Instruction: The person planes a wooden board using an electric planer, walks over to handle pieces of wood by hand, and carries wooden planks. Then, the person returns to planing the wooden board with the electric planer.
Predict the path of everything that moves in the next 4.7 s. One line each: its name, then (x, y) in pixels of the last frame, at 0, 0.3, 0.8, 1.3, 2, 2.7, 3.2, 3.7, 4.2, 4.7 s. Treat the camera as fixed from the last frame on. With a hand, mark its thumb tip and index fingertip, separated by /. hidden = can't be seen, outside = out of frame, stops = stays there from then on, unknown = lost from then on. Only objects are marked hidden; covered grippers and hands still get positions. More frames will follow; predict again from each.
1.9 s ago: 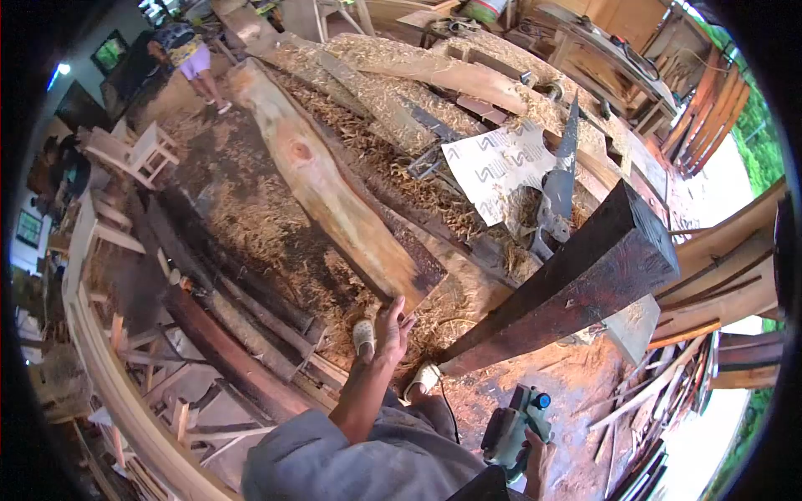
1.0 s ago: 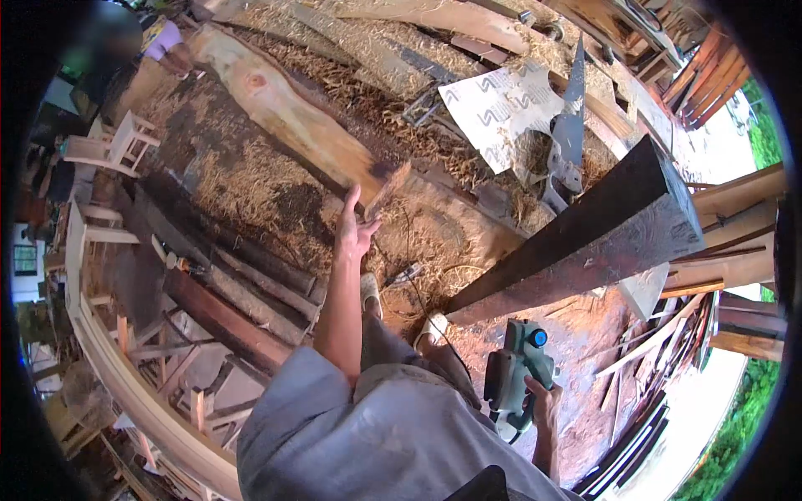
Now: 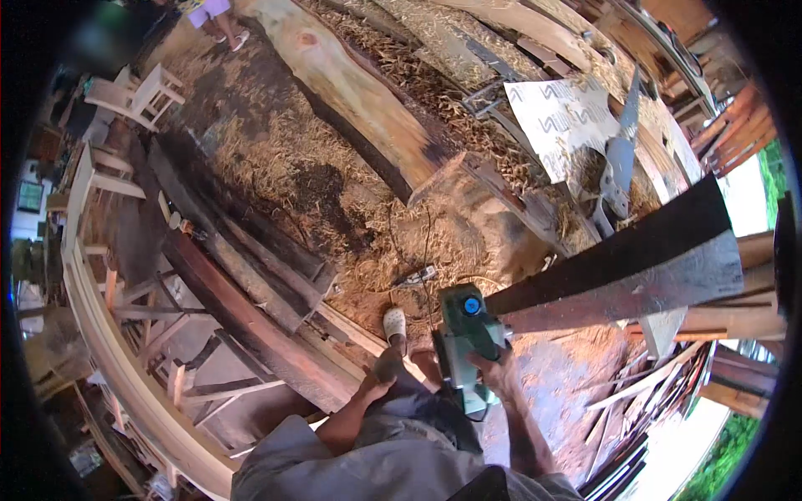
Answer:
green electric planer: (467, 344) (452, 326) (446, 335) (442, 329) (441, 323) (443, 313) (419, 325) (363, 213) (322, 88) (279, 25)
left hand: (391, 373)/(366, 357) (405, 349)/(373, 334) (403, 346)/(380, 332) (399, 344)/(377, 332) (404, 336)/(383, 324) (382, 336)/(374, 324) (372, 329)/(360, 324) (381, 114)/(388, 82) (340, 27)/(343, 26) outside
right hand: (470, 354)/(474, 357) (452, 326)/(449, 330) (444, 337)/(436, 335) (431, 339)/(431, 332) (427, 331)/(431, 326) (428, 320)/(431, 316) (420, 344)/(424, 332) (345, 205)/(374, 206) (303, 73)/(321, 77) (258, 15)/(274, 22)

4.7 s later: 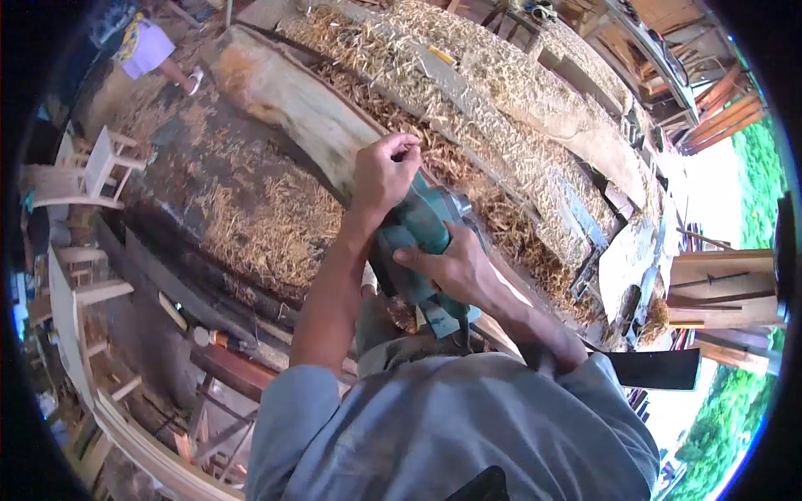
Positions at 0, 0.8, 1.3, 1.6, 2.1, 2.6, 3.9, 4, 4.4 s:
green electric planer: (422, 248) (507, 315) (500, 301) (449, 238) (356, 142) (464, 278) (470, 259) (447, 235) (378, 165)
left hand: (416, 144)/(414, 138) (514, 264)/(510, 259) (494, 253)/(491, 245) (430, 181)/(426, 177) (325, 60)/(324, 71) (443, 190)/(440, 185) (480, 227)/(478, 223) (459, 203)/(458, 201) (395, 122)/(395, 128)
right hand: (402, 252)/(414, 242) (504, 354)/(507, 335) (499, 349)/(507, 337) (431, 291)/(446, 284) (314, 144)/(322, 146) (436, 307)/(446, 296) (468, 322)/(482, 316) (445, 302)/(460, 297) (360, 213)/(385, 215)

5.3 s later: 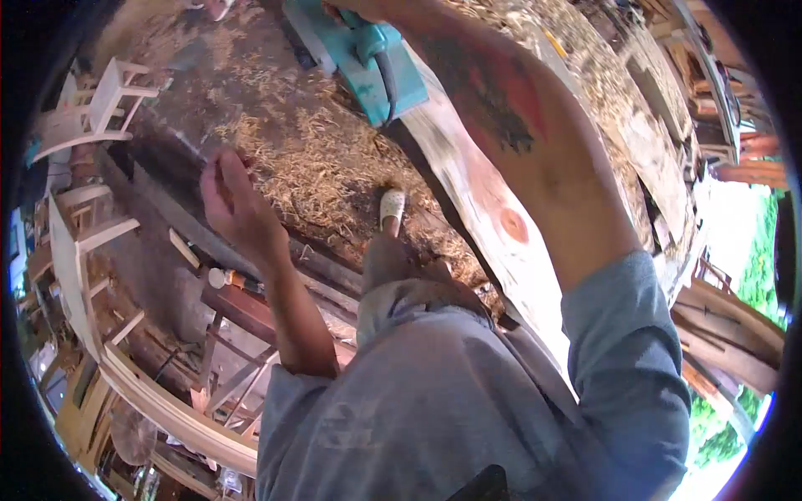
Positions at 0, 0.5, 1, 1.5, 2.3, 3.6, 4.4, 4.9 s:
green electric planer: (357, 50) (574, 346) (581, 355) (571, 284) (424, 48) (564, 375) (537, 290) (492, 223)
left hand: (230, 150)/(228, 140) (582, 339)/(591, 328) (590, 350)/(602, 345) (582, 272)/(597, 261) (388, 5)/outside (570, 375)/(587, 367) (539, 279)/(556, 257) (463, 194)/(442, 144)
right hand: outside/(309, 5) (563, 379)/(568, 365) (570, 395)/(573, 387) (561, 344)/(561, 332) (414, 37)/(432, 62) (560, 404)/(564, 396) (535, 343)/(546, 333) (490, 268)/(503, 268)

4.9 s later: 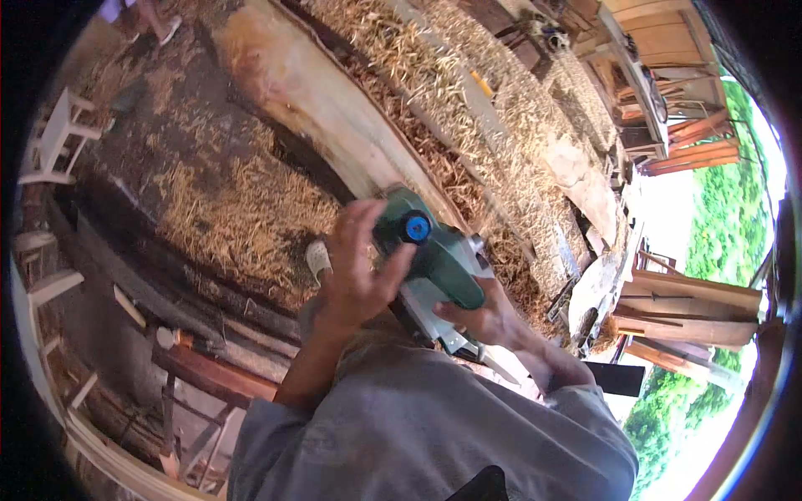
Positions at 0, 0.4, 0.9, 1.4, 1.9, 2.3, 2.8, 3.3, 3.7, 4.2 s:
green electric planer: (432, 266) (345, 192) (232, 93) (345, 207) (484, 330) (381, 159) (419, 198) (530, 389) (536, 382) (513, 342)
left hand: (404, 244)/(381, 200) (254, 308)/(247, 306) (290, 355)/(288, 358) (295, 368)/(291, 371) (315, 345)/(310, 344) (276, 314)/(277, 314) (329, 187)/(294, 153) (533, 391)/(546, 386) (535, 384)/(547, 380) (511, 340)/(523, 336)
right hand: (435, 307)/(447, 304) (329, 173)/(342, 173) (191, 40)/(224, 53) (329, 166)/(355, 174) (497, 355)/(504, 354) (370, 125)/(368, 113) (397, 175)/(402, 163) (529, 417)/(532, 413) (534, 413)/(538, 405) (511, 387)/(513, 381)

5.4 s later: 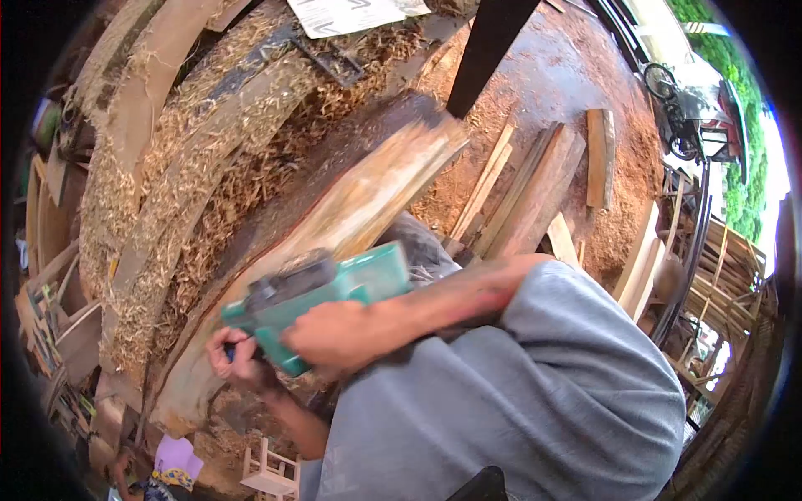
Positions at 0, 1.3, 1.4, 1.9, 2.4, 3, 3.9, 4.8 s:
green electric planer: (307, 304) (295, 282) (269, 304) (202, 381) (212, 370) (448, 121) (203, 364) (196, 400)
left hand: (246, 336)/(227, 328) (277, 293)/(266, 280) (255, 316)/(243, 306) (187, 388)/(172, 375) (174, 399)/(162, 393) (450, 98)/(446, 87) (180, 348)/(168, 340) (156, 412)/(148, 408)
right hand: (329, 359)/(325, 346) (373, 306)/(362, 284) (333, 335)/(323, 311) (235, 415)/(228, 397) (201, 426)/(199, 417) (507, 130)/(505, 115) (233, 392)/(236, 369) (188, 433)/(180, 423)

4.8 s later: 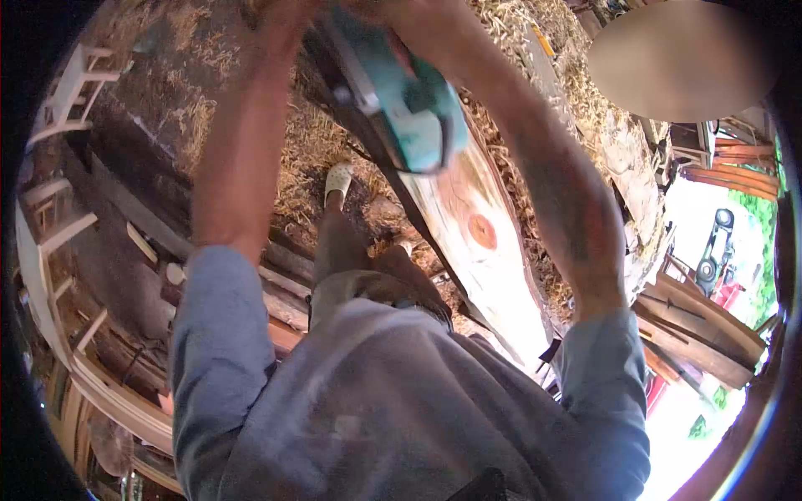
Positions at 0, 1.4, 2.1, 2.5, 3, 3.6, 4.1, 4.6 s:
green electric planer: (388, 81) (469, 182) (540, 369) (516, 342) (424, 184) (529, 351) (539, 353) (451, 161)
left hand: outside (481, 70)/(461, 23) (542, 370)/(558, 361) (522, 333)/(533, 318) (400, 82)/(379, 36) (541, 334)/(548, 317) (551, 338)/(557, 322) (329, 314)/(315, 309)
right hand: (350, 29)/(366, 19) (464, 139)/(460, 144) (540, 396)/(545, 394) (520, 376)/(529, 375) (399, 173)/(395, 142) (527, 372)/(532, 357) (537, 366)/(538, 360) (440, 84)/(466, 124)

